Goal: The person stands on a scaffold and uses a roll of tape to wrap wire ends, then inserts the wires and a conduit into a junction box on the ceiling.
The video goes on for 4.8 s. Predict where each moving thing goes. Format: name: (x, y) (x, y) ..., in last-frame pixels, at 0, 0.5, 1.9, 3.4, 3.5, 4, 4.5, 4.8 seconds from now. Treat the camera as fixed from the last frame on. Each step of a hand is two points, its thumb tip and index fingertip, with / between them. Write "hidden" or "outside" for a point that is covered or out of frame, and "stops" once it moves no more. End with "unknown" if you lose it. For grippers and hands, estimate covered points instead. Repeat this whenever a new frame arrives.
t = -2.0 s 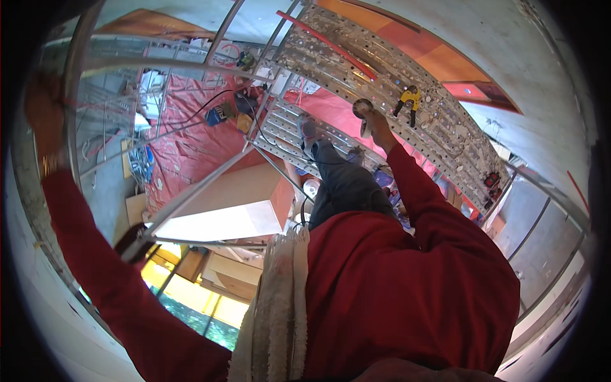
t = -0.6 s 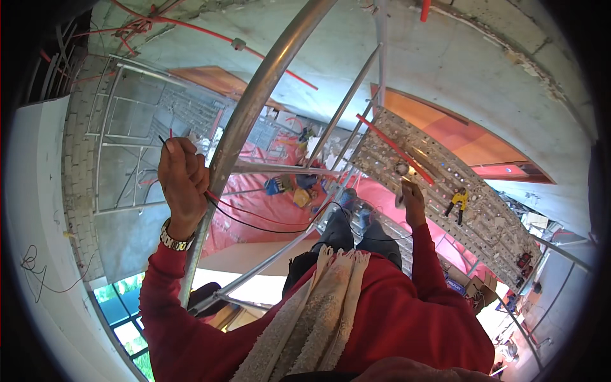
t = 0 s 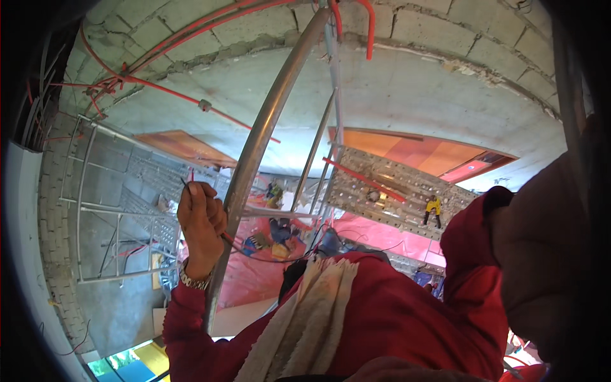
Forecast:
roll of masking tape: (575, 105) hidden (397, 145) (363, 129) (358, 130) (366, 143) (387, 145) (377, 164)
red and black wires: (243, 251) hidden (356, 202) hidden (293, 187) (333, 182) (338, 193) (336, 205)
left hand: (190, 181)/(209, 196) (199, 185)/(222, 187) (380, 121)/(365, 139) (359, 114)/(346, 130) (354, 116)/(340, 131) (364, 123)/(348, 137) (369, 123)/(361, 139) (377, 147)/(372, 159)
right hand: (551, 160)/(562, 107) (569, 165)/(587, 136) (424, 154)/(414, 132) (377, 179)/(390, 154) (336, 220)/(324, 185) (336, 270)/(308, 253) (408, 184)/(421, 153) (394, 168)/(394, 147)

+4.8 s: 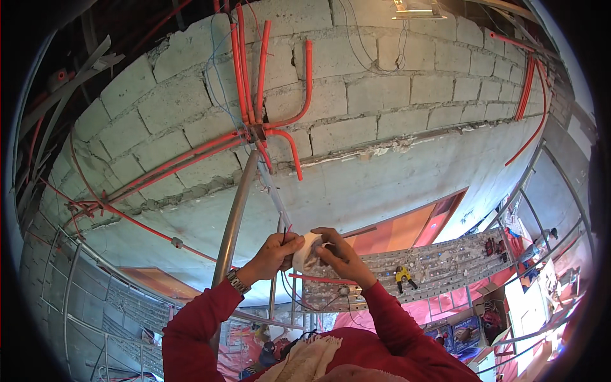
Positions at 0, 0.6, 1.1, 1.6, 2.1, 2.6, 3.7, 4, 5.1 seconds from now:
roll of masking tape: (307, 251) (315, 243) (316, 248) (318, 248) (322, 248) (323, 245) (312, 237) stops
left hand: (301, 240)/(303, 249) (302, 238)/(297, 249) (303, 244)/(301, 250) (308, 249)/(308, 255) (314, 248)/(313, 254) (314, 251)/(312, 254) (299, 235)/(302, 235) (300, 238)/(304, 243) (302, 239)/(303, 243)
right hand: (319, 249)/(316, 237) (322, 239)/(323, 233) (327, 240)/(326, 231) (330, 241)/(329, 228) (328, 243)/(326, 234) (332, 238)/(331, 235) (337, 247)/(326, 239) (334, 248)/(319, 245) (331, 251)/(319, 245)

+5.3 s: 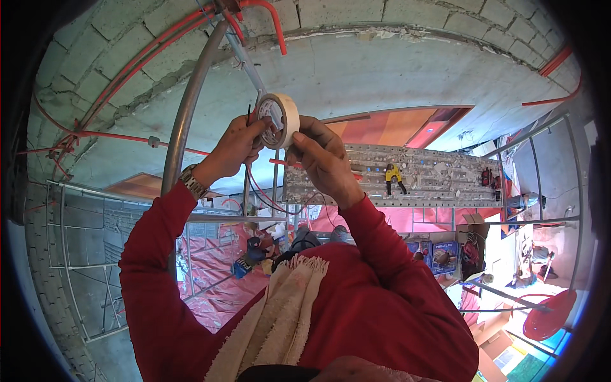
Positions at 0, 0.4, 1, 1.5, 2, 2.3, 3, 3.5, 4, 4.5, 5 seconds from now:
roll of masking tape: (278, 120) (277, 124) (275, 128) (275, 125) (281, 135) (282, 140) (281, 143) (281, 141) (335, 153) (309, 164) (324, 151)
red and black wires: (256, 191) (252, 176) (252, 179) (252, 177) (251, 183) (251, 185) (248, 188) (249, 187) (269, 201) (255, 201) (254, 191)
left hand: (268, 120)/(267, 133) (265, 114)/(266, 119) (265, 116)/(266, 121) (265, 114)/(266, 117) (271, 124)/(273, 124) (274, 127)/(276, 129) (273, 132)/(272, 137) (275, 132)/(275, 136) (294, 137)/(293, 137) (286, 127)/(291, 128) (288, 125)/(287, 133)
right hand: (301, 133)/(288, 125) (298, 141)/(299, 114) (292, 149)/(295, 130) (293, 147)/(297, 129) (307, 135)/(306, 127) (308, 138)/(307, 130) (309, 148)/(310, 136) (315, 161)/(318, 149) (322, 139)/(321, 124) (285, 135)/(286, 136) (301, 119)/(300, 122)

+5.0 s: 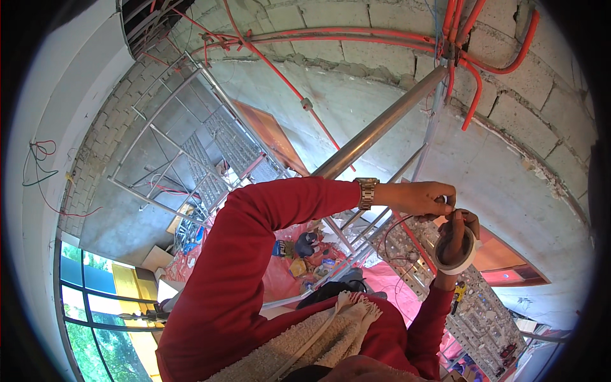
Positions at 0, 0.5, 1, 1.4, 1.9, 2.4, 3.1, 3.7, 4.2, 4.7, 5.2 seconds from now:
roll of masking tape: (455, 249) (456, 230) (437, 231) (432, 229) (440, 216) (457, 218) (444, 216) (474, 218) (447, 228) (425, 246) (439, 252)
red and black wires: (387, 234) (398, 222) (397, 226) (397, 225) (397, 223) (402, 227) (394, 225) (404, 240) (394, 235) (389, 238) (399, 241)
left hand: (452, 211)/(443, 213) (449, 190)/(450, 186) (450, 205)/(454, 198) (448, 202)/(444, 205) (449, 190)/(445, 195) (451, 204)/(459, 193) (448, 195)/(448, 193) (441, 223)/(445, 219) (444, 209)/(446, 204) (435, 216)/(442, 211) (426, 221)/(435, 219)
right hand: (461, 214)/(457, 213) (456, 225)/(462, 207) (445, 222)/(450, 207) (440, 224)/(449, 210) (425, 236)/(439, 226) (463, 231)/(455, 218) (443, 240)/(447, 218) (471, 231)/(473, 209) (444, 242)/(451, 225) (440, 228)/(433, 227) (463, 239)/(453, 234)

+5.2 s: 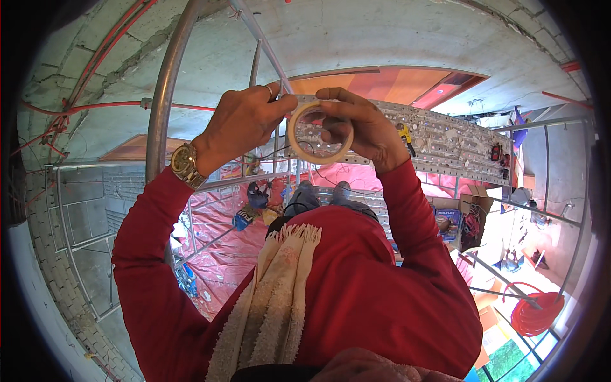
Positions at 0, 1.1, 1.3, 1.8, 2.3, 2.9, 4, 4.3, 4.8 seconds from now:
roll of masking tape: (320, 132) (311, 139) (311, 143) (311, 137) (322, 98) (303, 140) (310, 153) (324, 117) (303, 128)
red and black wires: (267, 156) (274, 166) (271, 173) (269, 167) (276, 168) (262, 165) (261, 164) (262, 159) (266, 162)
left hand: (279, 114)/(286, 104) (285, 119)/(297, 109) (289, 119)/(294, 110) (288, 108)/(288, 100) (299, 118)/(304, 99) (290, 103)/(287, 100) (292, 121)/(289, 114) (291, 123)/(285, 118) (290, 110)/(304, 99)
right hand: (334, 98)/(322, 100) (310, 119)/(301, 118) (308, 121)/(298, 126) (312, 122)/(308, 114) (345, 81)/(333, 70) (310, 116)/(297, 117) (311, 137)/(306, 125) (357, 101)/(346, 80) (315, 93)/(297, 88)

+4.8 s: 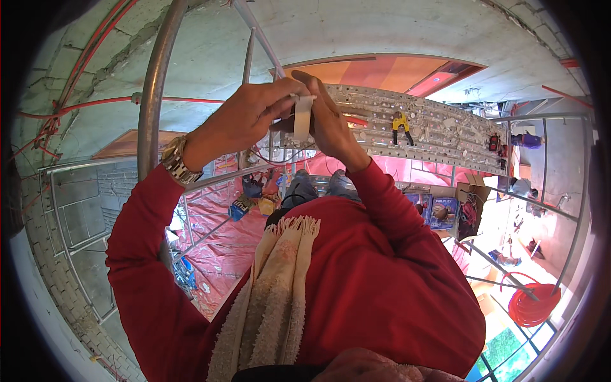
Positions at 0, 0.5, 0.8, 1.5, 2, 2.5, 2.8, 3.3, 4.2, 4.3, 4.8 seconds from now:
roll of masking tape: (303, 120) (293, 123) (281, 126) (287, 111) (305, 64) (313, 114) (326, 106) (337, 100) (380, 128) stops
red and black wires: (265, 159) (252, 162) (243, 165) (255, 158) (254, 155) (261, 144) (255, 150) (276, 132) (326, 163) (335, 163) (310, 108)
left hand: (290, 102)/(304, 90) (286, 89)/(280, 85) (274, 92)/(273, 84) (279, 85)/(274, 80) (284, 98)/(281, 56) (285, 89)/(280, 89) (280, 87)/(271, 91) (254, 97)/(259, 104) (304, 146)/(308, 151) (305, 130)/(311, 137) (258, 68)/(268, 74)
right hand: (316, 84)/(296, 78) (293, 120)/(292, 106) (287, 123)/(290, 91) (302, 116)/(291, 101) (306, 67)/(300, 41) (290, 97)/(283, 98) (277, 103)/(282, 94) (321, 111)/(319, 99) (361, 141)/(366, 131) (342, 147)/(340, 137) (337, 134)/(329, 123)

